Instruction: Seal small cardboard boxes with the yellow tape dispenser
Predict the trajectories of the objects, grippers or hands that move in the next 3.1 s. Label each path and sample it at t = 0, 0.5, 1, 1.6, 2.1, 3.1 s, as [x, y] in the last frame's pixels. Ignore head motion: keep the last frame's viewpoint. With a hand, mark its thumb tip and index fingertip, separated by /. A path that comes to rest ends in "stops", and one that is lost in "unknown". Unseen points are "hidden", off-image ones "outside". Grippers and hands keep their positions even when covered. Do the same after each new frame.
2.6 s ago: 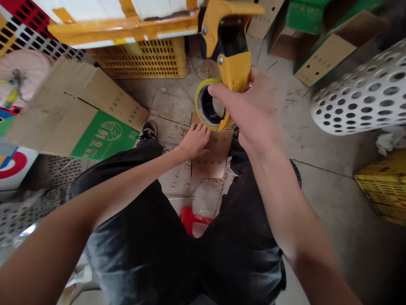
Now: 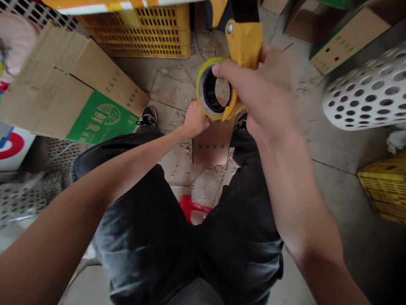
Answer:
small brown cardboard box: [213, 136] [213, 139] [215, 145] [218, 152] [213, 146] [213, 145]
left hand: [211, 118]/[212, 105] [219, 123]/[221, 108] unknown
right hand: [221, 68]/[237, 60] [216, 68]/[231, 59] [215, 67]/[229, 61] [214, 67]/[228, 61] [214, 65]/[230, 64] [211, 67]/[228, 63]

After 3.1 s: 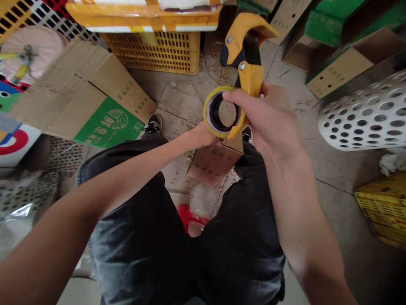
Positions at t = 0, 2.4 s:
yellow tape dispenser with tape roll: [246, 76] [237, 80]
left hand: [223, 140]/[221, 138] [221, 151]/[231, 133]
right hand: [224, 91]/[239, 89] [218, 96]/[229, 92]

